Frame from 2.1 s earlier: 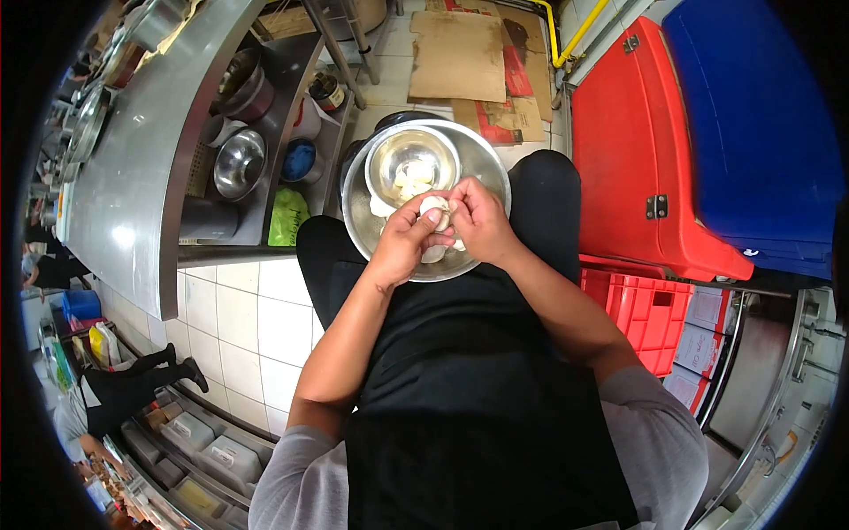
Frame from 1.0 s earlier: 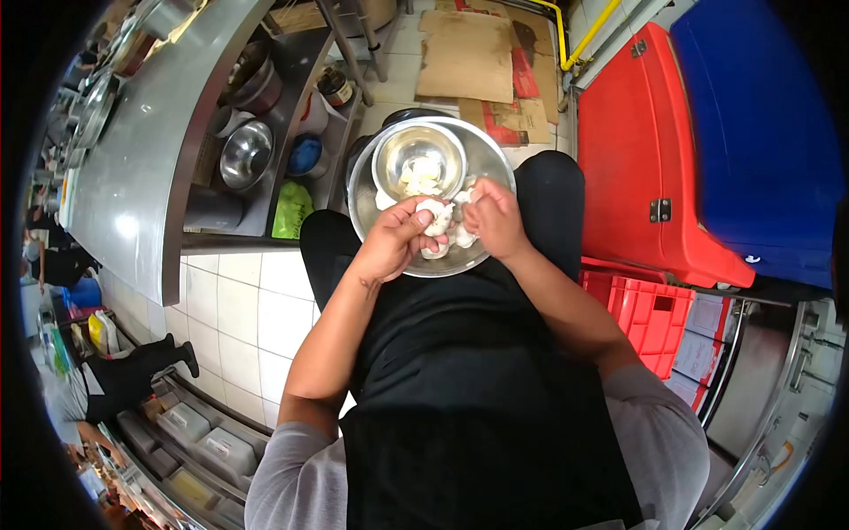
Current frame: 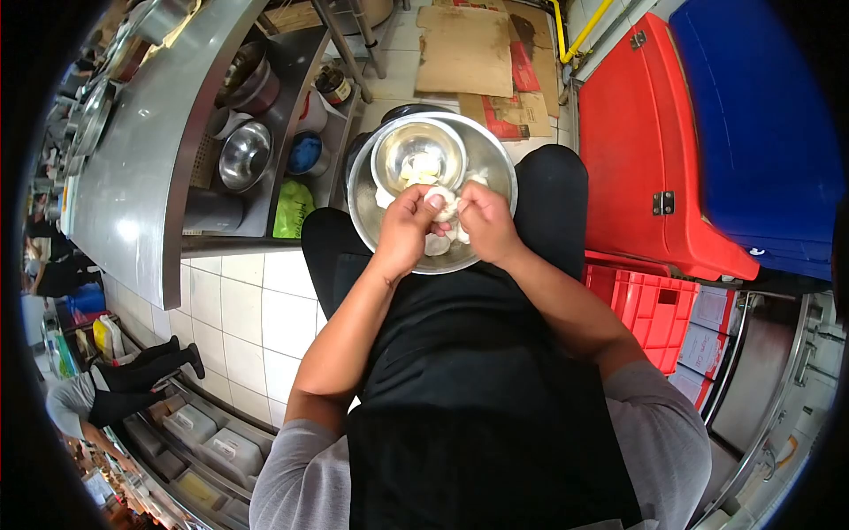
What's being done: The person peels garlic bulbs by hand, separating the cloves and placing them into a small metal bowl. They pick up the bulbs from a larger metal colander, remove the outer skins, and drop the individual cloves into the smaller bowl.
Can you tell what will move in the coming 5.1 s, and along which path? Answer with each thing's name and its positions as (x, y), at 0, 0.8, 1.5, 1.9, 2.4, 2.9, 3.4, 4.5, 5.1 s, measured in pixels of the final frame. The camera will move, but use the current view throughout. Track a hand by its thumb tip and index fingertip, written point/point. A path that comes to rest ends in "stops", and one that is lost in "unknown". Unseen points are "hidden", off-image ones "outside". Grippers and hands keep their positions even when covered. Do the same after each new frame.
white garlic bulb: (440, 203) (423, 190) (421, 177) (419, 183) (429, 193) (419, 186) (402, 171) (388, 196) (380, 207)
left hand: (437, 194)/(444, 196) (431, 186)/(437, 179) (425, 166)/(425, 166) (435, 177)/(431, 174) (426, 182)/(432, 183) (414, 176)/(426, 170) (407, 164)/(408, 154) (393, 190)/(395, 181) (383, 199)/(386, 189)
right hand: (457, 201)/(465, 211) (438, 200)/(436, 192) (430, 182)/(427, 161) (431, 197)/(428, 180) (433, 195)/(434, 187) (466, 178)/(463, 159) (476, 167)/(475, 151) (492, 189)/(482, 181) (440, 171)/(438, 168)

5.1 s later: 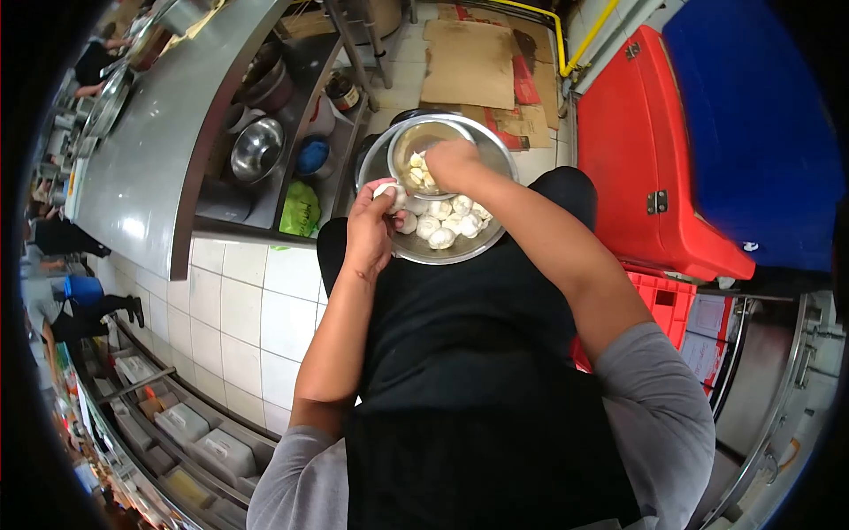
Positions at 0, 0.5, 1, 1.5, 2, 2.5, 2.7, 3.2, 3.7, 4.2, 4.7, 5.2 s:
white garlic bulb: (389, 197) (430, 200) (432, 203) (440, 197) (441, 202) (437, 201) (435, 199) (436, 202) (437, 202) (438, 204) (429, 214) (430, 206)
left hand: (392, 189)/(395, 181) (429, 196)/(437, 188) (449, 198)/(442, 194) (454, 195)/(447, 189) (439, 184)/(445, 189) (440, 194)/(444, 189) (444, 193)/(443, 192) (441, 196)/(446, 196) (444, 201)/(453, 196) (446, 200)/(445, 189) (436, 224)/(432, 203) (435, 204)/(441, 195)
right hand: (445, 170)/(443, 168) (447, 202)/(447, 193) (447, 209)/(444, 206) (451, 212)/(447, 187) (452, 209)/(449, 198) (445, 213)/(449, 199) (444, 216)/(449, 204) (442, 219)/(445, 186) (446, 218)/(444, 192) (443, 220)/(441, 192) (454, 210)/(448, 206) (439, 221)/(434, 194)

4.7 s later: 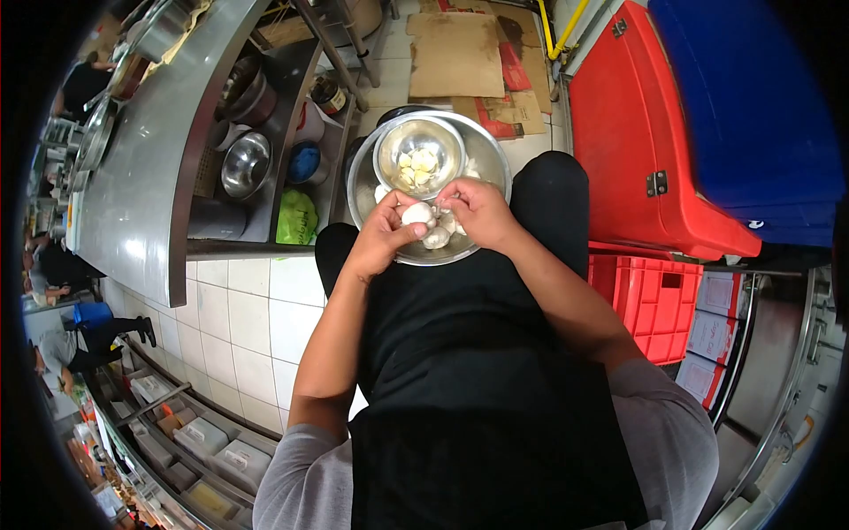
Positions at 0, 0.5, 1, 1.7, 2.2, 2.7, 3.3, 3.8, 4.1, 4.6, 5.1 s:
white garlic bulb: (418, 216) (419, 207) (426, 205) (426, 215) (427, 202) (431, 206) (446, 191) (446, 194) stops
left hand: (425, 226)/(420, 205) (424, 205)/(430, 195) (432, 203)/(430, 197) (440, 228)/(433, 203) (438, 214)/(430, 187) (421, 191)/(422, 191) (421, 214)/(420, 210) (443, 202)/(435, 199) (433, 196)/(429, 195) (437, 203)/(433, 199) (432, 197)/(434, 193)
right hand: (444, 209)/(438, 205) (429, 222)/(422, 196) (434, 219)/(426, 192) (439, 207)/(438, 206) (457, 204)/(451, 179) (439, 214)/(428, 186) (439, 209)/(442, 183) (440, 209)/(448, 183) stops

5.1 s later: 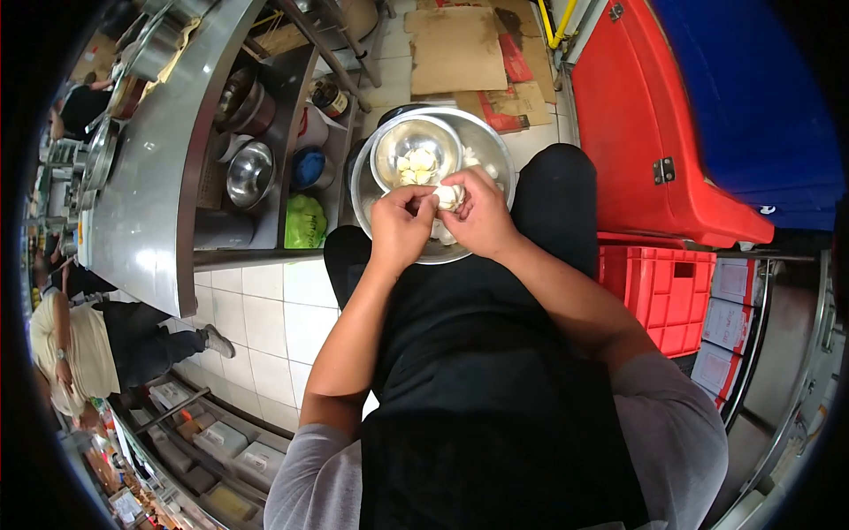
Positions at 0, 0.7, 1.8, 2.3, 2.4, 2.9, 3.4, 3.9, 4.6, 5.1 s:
white garlic bulb: (448, 197) (451, 196) (449, 180) (434, 194) (433, 196) (446, 188) (421, 158) (430, 155) (433, 154) (437, 156)
left hand: (430, 197)/(432, 193) (435, 194)/(439, 195) (419, 215)/(416, 211) (430, 195)/(433, 190) (434, 196)/(436, 193) (422, 185)/(435, 187) (423, 154)/(425, 153) (433, 152)/(429, 147) (410, 151)/(413, 154) (431, 161)/(431, 150)
right hand: (445, 211)/(447, 185) (451, 208)/(449, 181) (447, 190)/(447, 169) (436, 204)/(436, 192) (434, 207)/(436, 195) (454, 184)/(438, 184) (425, 160)/(428, 150) (429, 153)/(434, 146) (440, 158)/(430, 147) (438, 153)/(432, 151)

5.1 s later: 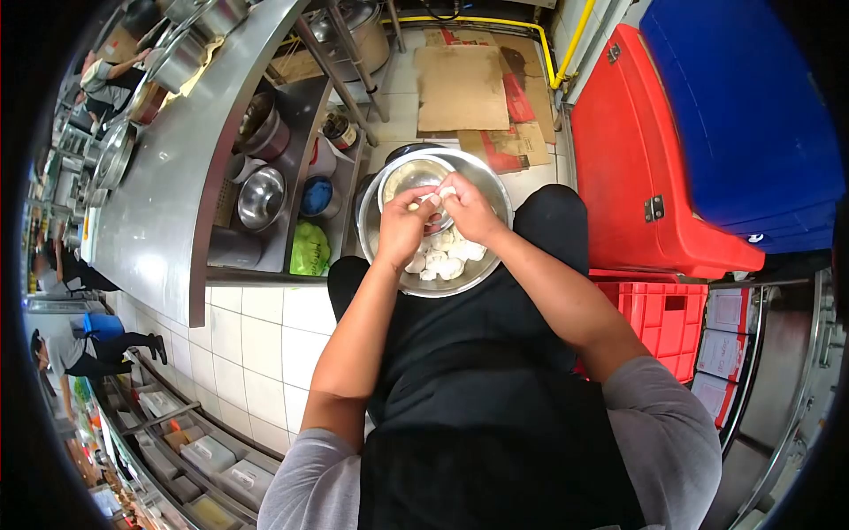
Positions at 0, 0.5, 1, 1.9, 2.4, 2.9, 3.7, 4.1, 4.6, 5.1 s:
white garlic bulb: (442, 196) (405, 199) (428, 203) (423, 203) (431, 207) (432, 201) (427, 208) (404, 207) (361, 227) (378, 235)
left hand: (436, 200)/(436, 190) (404, 190)/(408, 190) (432, 210)/(427, 196) (411, 194)/(423, 195) (436, 215)/(430, 198) (414, 197)/(416, 190) (426, 213)/(422, 206) (412, 202)/(414, 205) (376, 216)/(377, 217) (391, 229)/(393, 232)
right hand: (442, 193)/(437, 191) (433, 198)/(430, 180) (436, 209)/(436, 200) (440, 195)/(433, 184) (433, 202)/(435, 198) (444, 199)/(435, 192) (435, 201)/(432, 204) (434, 193)/(427, 192) (430, 268)/(428, 261) (428, 225)/(428, 220)

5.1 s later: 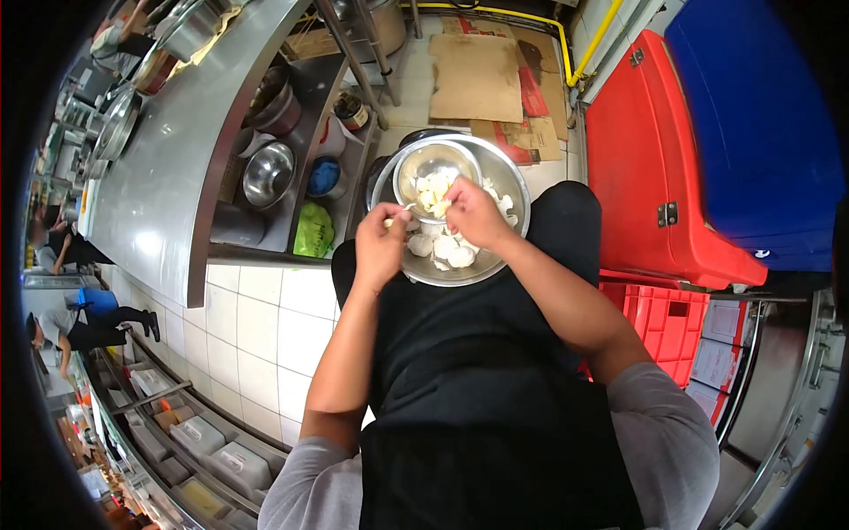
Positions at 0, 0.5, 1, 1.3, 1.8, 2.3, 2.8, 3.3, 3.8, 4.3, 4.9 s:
white garlic bulb: (393, 219) (436, 186) (415, 169) (412, 208) (421, 225) (441, 211) (444, 214) (441, 212) (444, 209) (447, 226) (443, 197)
left hand: (407, 214)/(408, 216) (444, 188)/(444, 191) (417, 164)/(415, 167) (427, 209)/(428, 211) (425, 221)/(430, 208) (443, 214)/(446, 203) (438, 212)/(448, 208) (438, 211)/(439, 209) (437, 203)/(442, 203) (442, 225)/(443, 229) (437, 184)/(444, 198)
right hand: (444, 212)/(445, 207) (446, 175)/(443, 176) (439, 165)/(435, 153) (439, 212)/(434, 198) (441, 233)/(444, 213) (453, 205)/(452, 206) (455, 213)/(450, 209) (446, 218)/(449, 210) (455, 210)/(455, 204) (442, 226)/(449, 220) (449, 188)/(448, 192)

